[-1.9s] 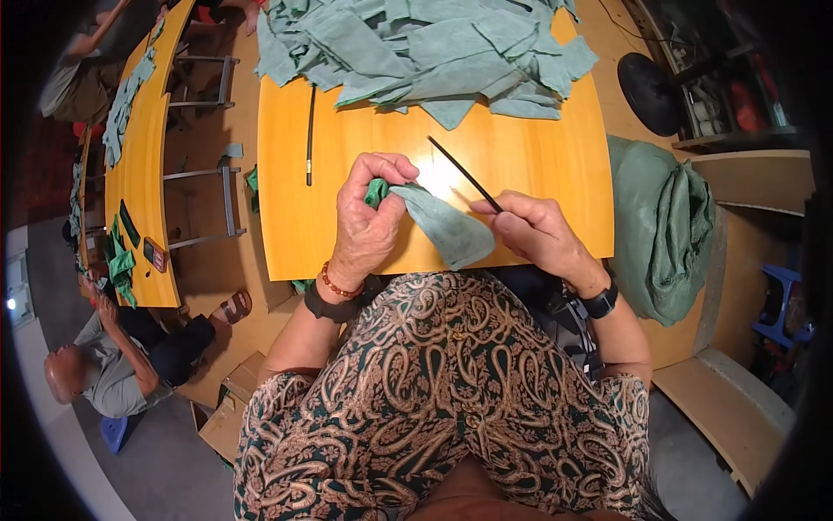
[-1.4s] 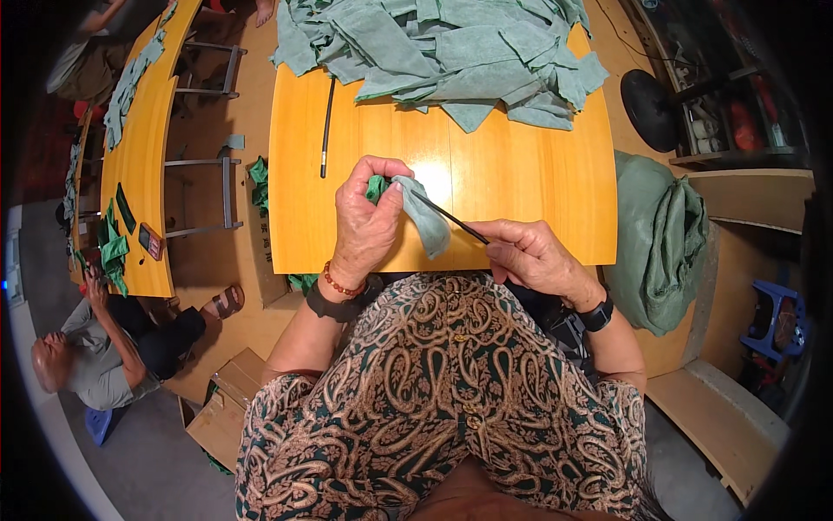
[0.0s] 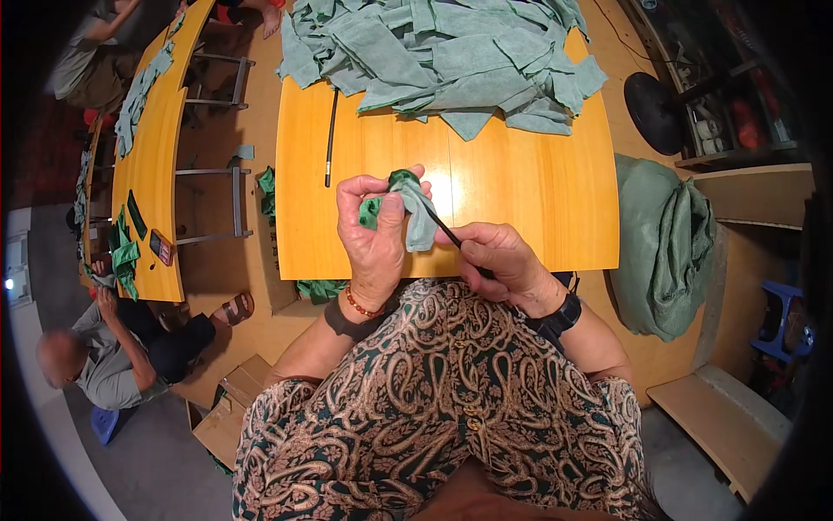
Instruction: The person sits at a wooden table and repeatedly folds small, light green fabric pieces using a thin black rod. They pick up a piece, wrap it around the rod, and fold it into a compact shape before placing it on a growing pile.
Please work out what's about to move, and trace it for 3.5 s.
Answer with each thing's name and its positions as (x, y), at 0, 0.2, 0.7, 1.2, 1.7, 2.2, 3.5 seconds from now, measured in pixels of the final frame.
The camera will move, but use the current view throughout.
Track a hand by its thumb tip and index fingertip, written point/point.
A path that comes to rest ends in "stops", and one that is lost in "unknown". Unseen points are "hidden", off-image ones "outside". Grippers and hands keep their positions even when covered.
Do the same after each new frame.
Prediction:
thin black rod: (449, 234) (454, 229) (457, 222) (457, 222) (477, 229) (466, 236) (462, 239)
left hand: (402, 194)/(386, 185) (404, 193)/(389, 182) (405, 192)/(390, 186) (430, 203)/(413, 210) (391, 185)/(383, 193) (405, 204)/(395, 209) (403, 205)/(398, 203)
right hand: (467, 245)/(442, 244) (476, 242)/(450, 240) (465, 233)/(448, 213) (466, 228)/(447, 219) (496, 241)/(473, 233) (482, 244)/(462, 240) (480, 248)/(460, 242)

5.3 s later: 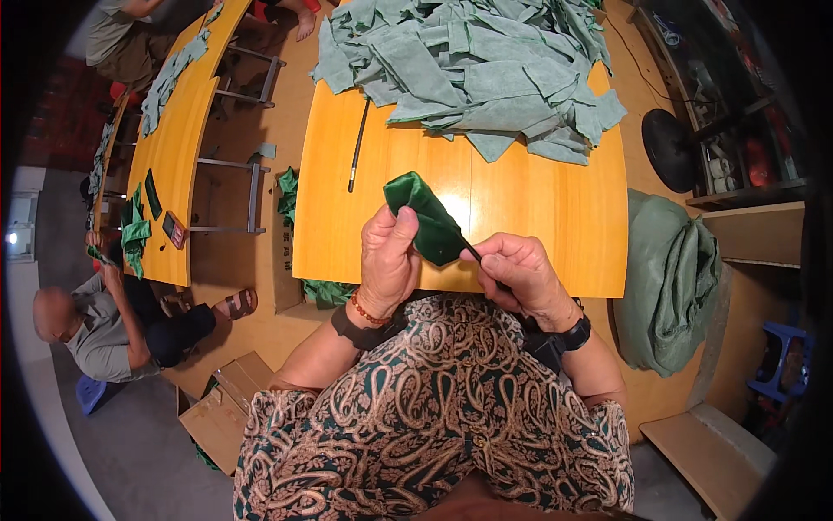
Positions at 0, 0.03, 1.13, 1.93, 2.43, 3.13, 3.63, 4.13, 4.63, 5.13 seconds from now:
thin black rod: (466, 247) (466, 248) (470, 263) (477, 265) (477, 262) stops
green fabric strip: (424, 218) (423, 218) (435, 242) (439, 242) (441, 242) (449, 244) (450, 238) (449, 243) (443, 239) (447, 235)
left hand: (406, 209)/(423, 199) (407, 209)/(424, 200) (428, 228)/(425, 222) (430, 226)/(426, 209) (421, 221)/(420, 221) (423, 219)/(429, 222) (433, 215)/(433, 203) (430, 217)/(429, 217) (421, 207)/(426, 200) (423, 213)/(426, 223)
right hand: (486, 255)/(469, 257) (487, 256)/(469, 258) (495, 270)/(475, 277) (502, 276)/(482, 284) (505, 277)/(483, 286) (507, 273)/(486, 284) (504, 274)/(487, 285) (506, 272)/(486, 284) (500, 278)/(482, 280) (494, 276)/(480, 266)

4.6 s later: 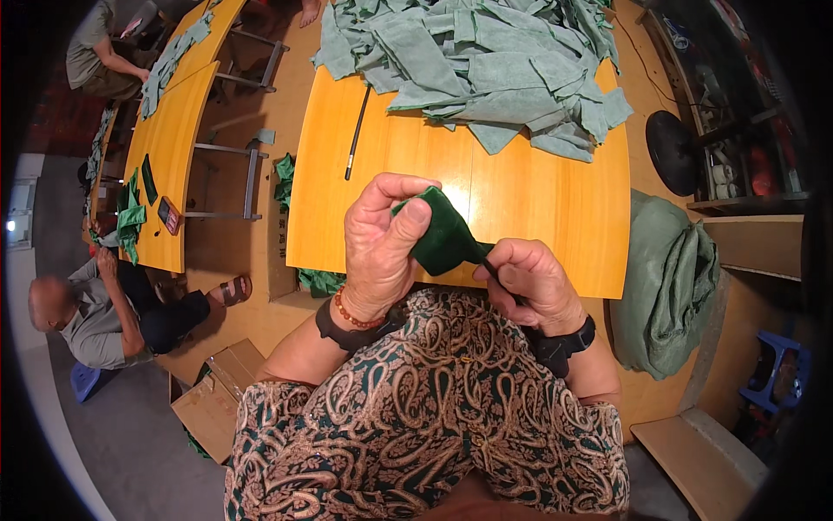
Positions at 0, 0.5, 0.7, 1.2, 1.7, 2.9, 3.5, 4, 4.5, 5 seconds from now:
left hand: (422, 198)/(427, 191) (423, 205)/(426, 215) (439, 215)/(435, 209) (434, 207)/(429, 184) (447, 228)/(438, 199) (424, 218)/(435, 221) (425, 220)/(411, 227) (424, 205)/(423, 191) (426, 210)/(418, 212) (416, 201)/(415, 205)
right hand: (501, 275)/(482, 277) (494, 273)/(480, 262) (499, 269)/(479, 258) (512, 271)/(496, 264) (508, 272)/(492, 264) (504, 273)/(489, 273) (509, 266)/(498, 262) (505, 260)/(491, 258) (499, 259)/(485, 257) (495, 259)/(480, 255)

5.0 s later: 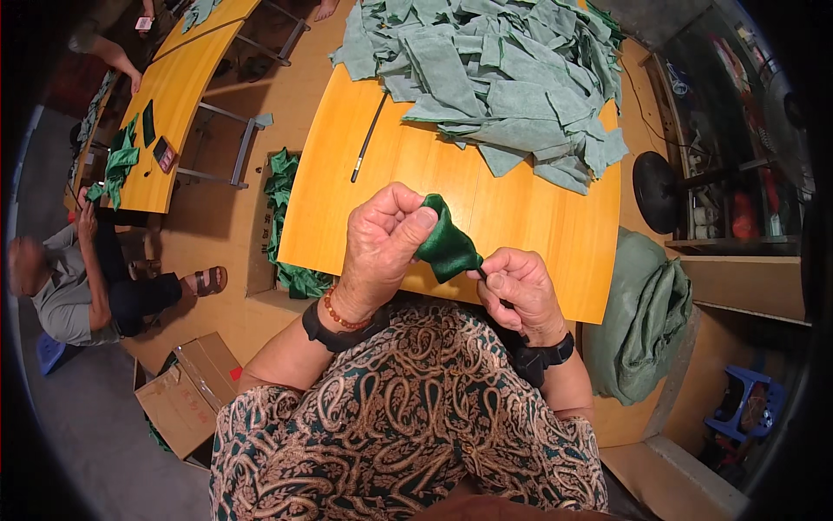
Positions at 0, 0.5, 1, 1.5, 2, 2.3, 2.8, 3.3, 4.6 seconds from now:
thin black rod: (478, 268) (462, 272) (464, 269) (506, 248) (463, 228) (493, 227) (506, 233) (520, 225) (488, 232)
green fabric strip: (446, 241) (436, 242) (429, 245) (381, 193) (420, 230) (396, 206) (303, 211) (226, 232) hidden
left hand: (431, 211)/(427, 215) (421, 227)/(419, 233) (411, 217)/(408, 228) (324, 149)/(328, 164) (385, 161)/(382, 176) (298, 155)/(308, 164) (232, 205)/(249, 199) (203, 237)/(220, 225) (412, 130)/(411, 125)
right hand: (494, 276)/(481, 271) (480, 273)/(463, 274) (479, 271)/(464, 273) (506, 257)/(489, 250) (438, 257)/(437, 245) (472, 249)/(478, 247) (489, 223)/(483, 226) (504, 224)/(497, 229) (468, 238)/(461, 245)

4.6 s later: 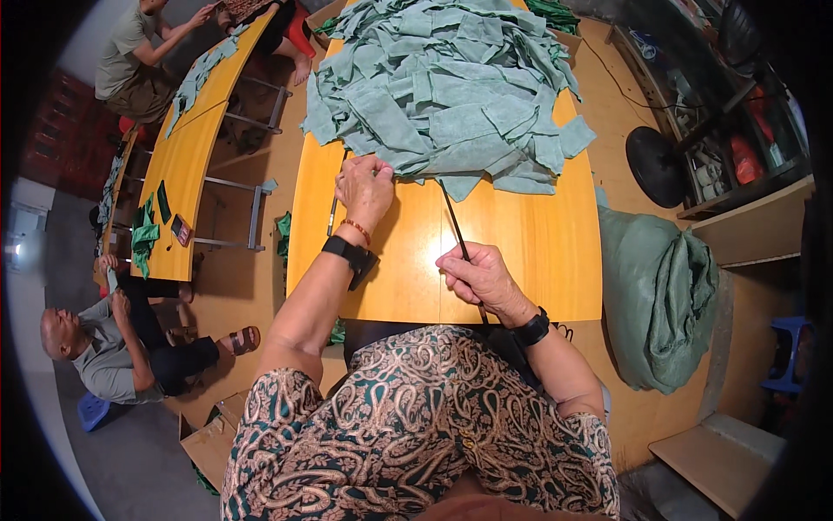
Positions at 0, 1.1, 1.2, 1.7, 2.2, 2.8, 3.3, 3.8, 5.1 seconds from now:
thin black rod: (463, 250) (480, 245) (481, 243) (431, 212) (454, 224) (495, 266) (440, 259) (412, 256) (433, 244)
green fabric strip: (440, 159) (434, 201) (429, 203) (380, 239) (390, 242) (410, 252) (404, 277) (399, 261) (417, 275)
left hand: (387, 176)/(386, 171) (393, 233)/(391, 237) (385, 230)/(383, 234) (346, 242)/(345, 244) (347, 255)/(347, 252) (347, 260)/(352, 257) (363, 261)/(373, 255) (378, 244)/(379, 237) (410, 269)/(397, 253)
right hand: (446, 259)/(443, 267) (465, 251)/(459, 259) (467, 250)/(459, 257) (422, 225)/(414, 203) (457, 238)/(451, 225) (496, 266)/(490, 253) (449, 280)/(451, 271) (412, 287)/(425, 271) (419, 264)/(418, 256)

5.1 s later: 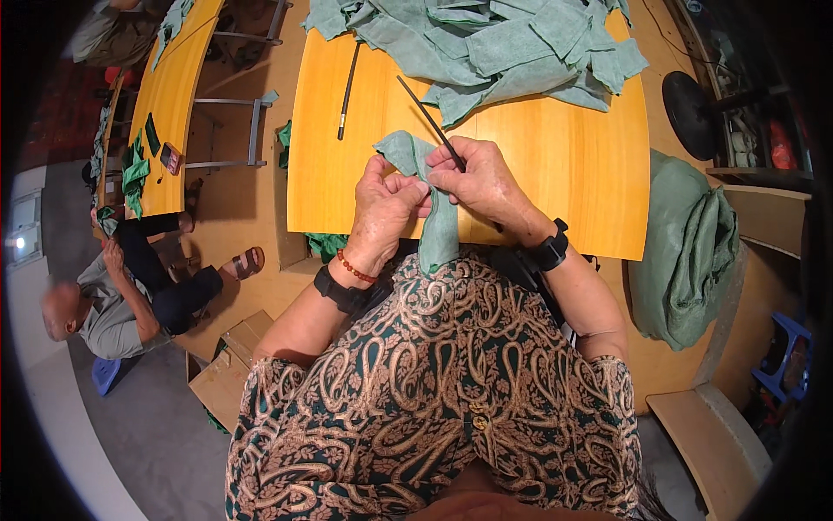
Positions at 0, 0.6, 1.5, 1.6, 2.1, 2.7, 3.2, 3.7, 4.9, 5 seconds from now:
thin black rod: (453, 154) (452, 156) (459, 153) (460, 154) (464, 133) (499, 143) (491, 204) (476, 208) stops
green fabric strip: (432, 190) (432, 191) (432, 186) (431, 185) (430, 169) (408, 155) (412, 154) (415, 172) (421, 171) (421, 169)
left hand: (424, 183)/(409, 163) (420, 181)/(404, 161) (423, 174)/(409, 153) (426, 176)/(412, 154) (428, 169)/(424, 164) (398, 158)/(411, 146) (394, 151)/(405, 134) (399, 156)/(393, 154) (406, 141)/(408, 142) (405, 145)/(407, 150)
right hand: (435, 177)/(435, 167) (432, 183)/(432, 171) (434, 179)/(434, 165) (434, 180)/(433, 164) (433, 168)/(435, 158) (478, 159)/(473, 166) (495, 209)/(476, 203) (485, 216)/(467, 207) (482, 217)/(464, 215) (482, 217)/(465, 216)

